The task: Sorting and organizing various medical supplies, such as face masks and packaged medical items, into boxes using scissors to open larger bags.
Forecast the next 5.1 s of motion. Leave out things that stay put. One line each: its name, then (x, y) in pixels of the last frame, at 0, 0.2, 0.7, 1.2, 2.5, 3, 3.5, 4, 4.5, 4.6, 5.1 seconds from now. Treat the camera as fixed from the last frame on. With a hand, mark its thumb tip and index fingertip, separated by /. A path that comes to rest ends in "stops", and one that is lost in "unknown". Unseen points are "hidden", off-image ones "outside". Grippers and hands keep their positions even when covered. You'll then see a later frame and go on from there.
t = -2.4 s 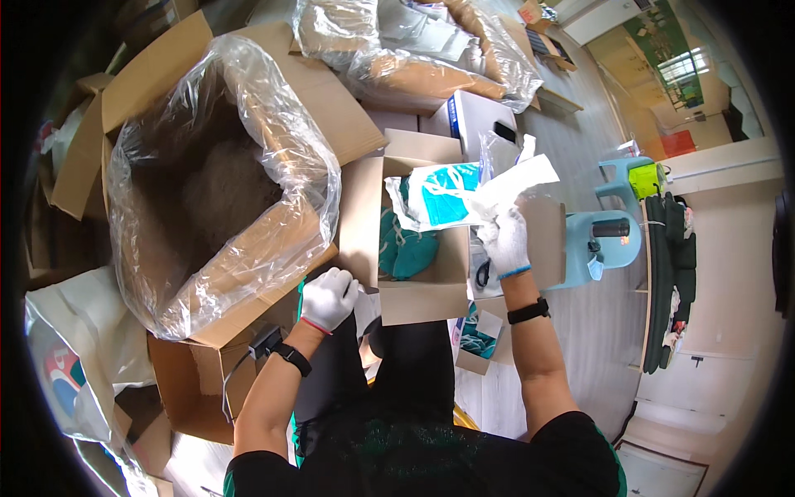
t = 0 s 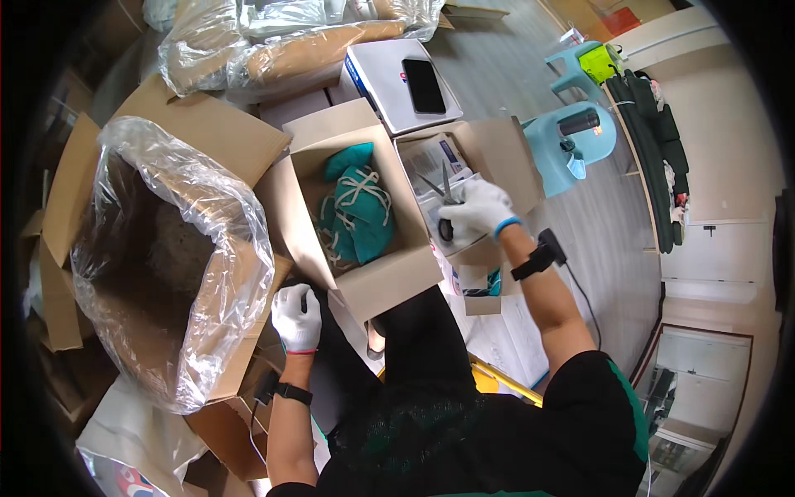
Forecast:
black-handled scissors: (445, 203) (453, 204) (522, 257) (508, 260) (502, 335) (491, 333) (481, 331) (471, 368) (477, 367) (472, 370) (458, 370)
stack of white mask packets: (445, 211) (445, 211) (461, 207) (462, 208) (417, 297) (577, 257) (431, 330) (408, 366) (391, 362) stops
left hand: (307, 291)/(307, 290) (310, 287)/(309, 286) (462, 199)/(443, 174) (479, 202)/(457, 184) (442, 329)/(451, 318) (442, 441)/(439, 450) (439, 429)/(438, 434) (432, 386)/(432, 374) (411, 371)/(406, 363) (411, 368)/(405, 360) (410, 362)/(402, 358)
right hand: (448, 207)/(464, 202) (451, 207)/(463, 201) (505, 248)/(504, 258) (493, 253)/(491, 255) (478, 314)/(465, 317) (520, 305)/(512, 294) (475, 324)/(474, 310) (444, 355)/(459, 361) (456, 359)/(452, 351) (449, 360)/(448, 351) (449, 376)/(452, 373)

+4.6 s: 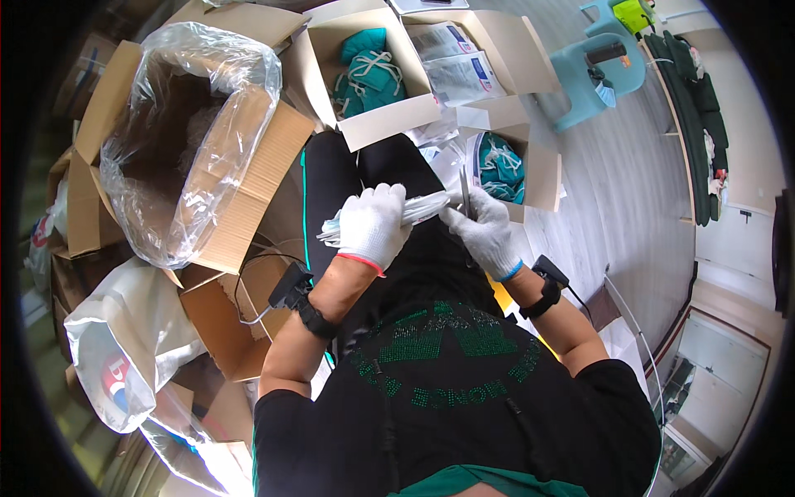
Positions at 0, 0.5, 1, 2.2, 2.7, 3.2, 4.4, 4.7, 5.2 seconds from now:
black-handled scissors: (468, 210) (460, 237) (461, 223) (449, 226) (456, 225) (428, 231) (427, 228) stops
stack of white mask packets: (386, 216) (384, 215) (377, 196) (379, 213) (377, 217) (377, 212) (383, 207) (385, 211) (387, 202)
left hand: (405, 221)/(397, 204) (404, 214)/(395, 206) (387, 193)/(384, 189) (393, 212)/(392, 206) (386, 222)/(386, 209) (389, 211)/(385, 204) (389, 219)/(388, 213) (394, 225)/(393, 211) (384, 221)/(384, 213)
right hand: (445, 208)/(446, 200) (451, 246)/(456, 249) (453, 234)/(451, 219) (458, 233)/(452, 221) (458, 234)/(460, 215) (425, 247)/(431, 250) (423, 245)/(427, 240) (422, 234)/(425, 233) (420, 236)/(425, 238)

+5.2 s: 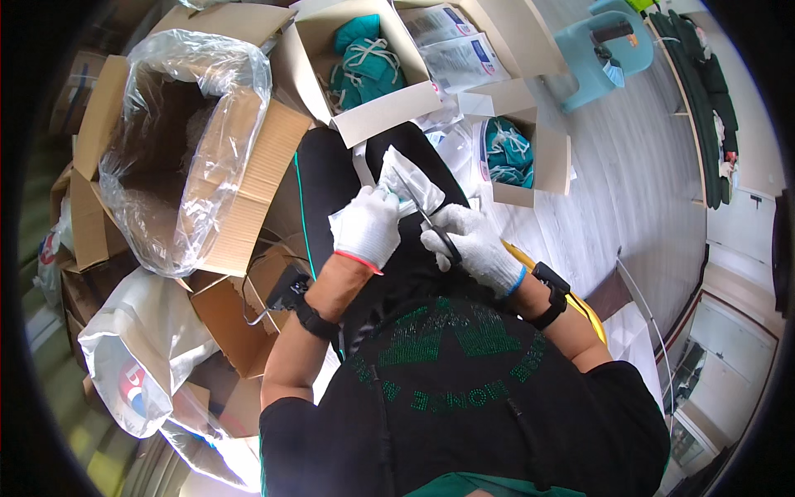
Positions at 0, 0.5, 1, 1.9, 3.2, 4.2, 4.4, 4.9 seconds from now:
black-handled scissors: (429, 221) (456, 222) (473, 46) (480, 51) stops
stack of white mask packets: (390, 198) (365, 165) (360, 192) (435, 234) (333, 233) (343, 258) (347, 251) (360, 244)
left hand: (388, 217)/(388, 209) (372, 186)/(365, 181) (367, 191)/(365, 176) (439, 194)/(423, 206) (301, 196)/(303, 212) (334, 186)/(336, 208) (336, 181)/(337, 204) (316, 179)/(320, 202)
right hand: (424, 235)/(430, 235) (468, 243)/(456, 226) (474, 53)/(485, 35) (413, 163)/(414, 173) (359, 139)/(351, 151) (348, 209)/(352, 222) (362, 234)/(364, 248) (409, 265)/(411, 261)

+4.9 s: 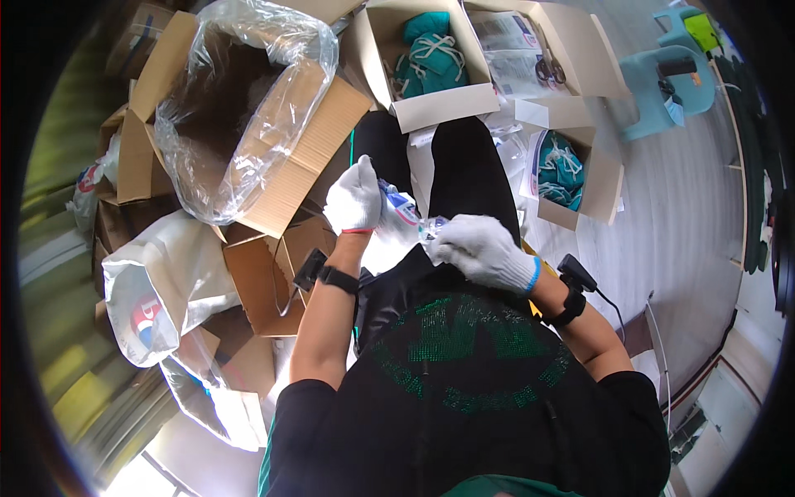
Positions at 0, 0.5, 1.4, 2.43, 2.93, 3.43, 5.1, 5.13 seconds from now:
stack of white mask packets: (397, 226) (447, 98) (471, 41) (489, 34) (502, 35) (512, 20) (520, 65) (521, 66)
left hand: (366, 156)/(367, 179) (366, 27)/(388, 56) (424, 54)/(444, 47) (440, 92)/(420, 82) (409, 59)/(391, 42) (418, 41)/(417, 40) (462, 60)/(452, 52) (462, 60)/(455, 52)
right hand: (440, 256)/(443, 252) (497, 154)/(552, 108) (505, 15)/(504, 3) (513, 7)/(512, 9) (544, 9)/(529, 12) (568, 15)/(547, 10) (560, 48)/(543, 41) (560, 48)/(542, 41)

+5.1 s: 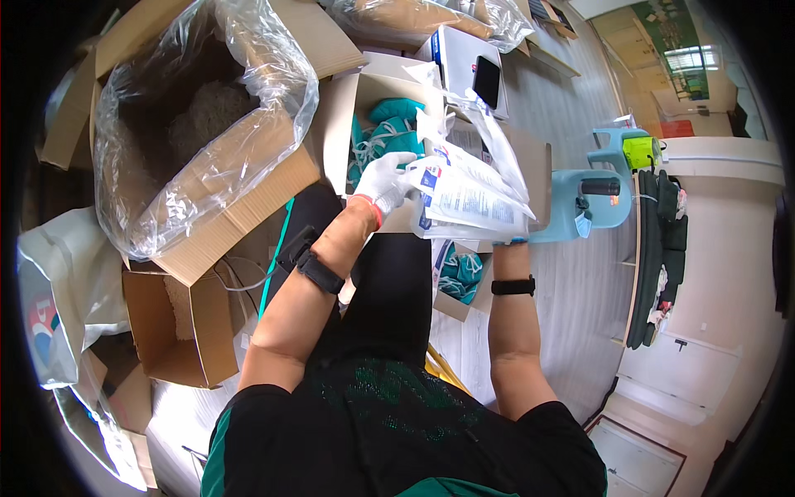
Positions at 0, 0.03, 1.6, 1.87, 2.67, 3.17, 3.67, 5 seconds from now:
stack of white mask packets: (470, 190) (470, 191) (435, 157) (434, 160) hidden hidden hidden hidden
stack of white mask packets: (467, 199) (467, 199) (467, 199) (467, 199) (467, 199) (467, 199) (457, 198) (409, 210)
left hand: (424, 174)/(415, 157) (425, 173)/(417, 158) (423, 171)/(423, 156) (412, 182)/(412, 171) (331, 210)/(325, 186) (325, 204)/(320, 185) (326, 203)/(322, 188) (374, 165)/(368, 153)
right hand: (510, 182)/(496, 169) (509, 182)/(496, 169) (484, 194)/(480, 191) (452, 200)/(453, 180) (474, 22)/(469, 15) (473, 187)/(466, 163) (458, 190)/(452, 180) (441, 244)/(440, 216)

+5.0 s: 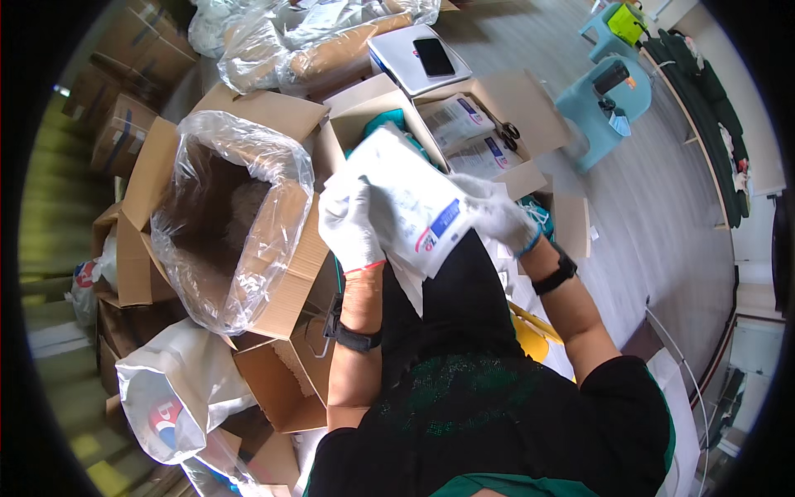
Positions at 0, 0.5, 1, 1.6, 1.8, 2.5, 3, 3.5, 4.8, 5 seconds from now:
stack of white mask packets: (404, 199) (398, 212) (475, 198) (426, 328) (422, 345) (414, 314) (415, 315) (414, 318) (445, 269) (436, 280)
left hand: (360, 181)/(353, 175) (332, 212)/(339, 202) (301, 248)/(311, 241) (417, 277)/(425, 236) (444, 314)/(459, 290) (432, 296)/(418, 262) (437, 290)/(416, 265) (435, 290)/(416, 276) (426, 224)/(435, 217) (406, 235)/(415, 226)
right hand: (458, 212)/(446, 189) (445, 201)/(435, 188) (513, 224)/(506, 199) (481, 298)/(481, 289) (477, 302)/(462, 296) (438, 265)/(437, 257) (436, 253)/(434, 260) (428, 271)/(429, 269) (500, 193)/(495, 194) (461, 247)/(453, 242)

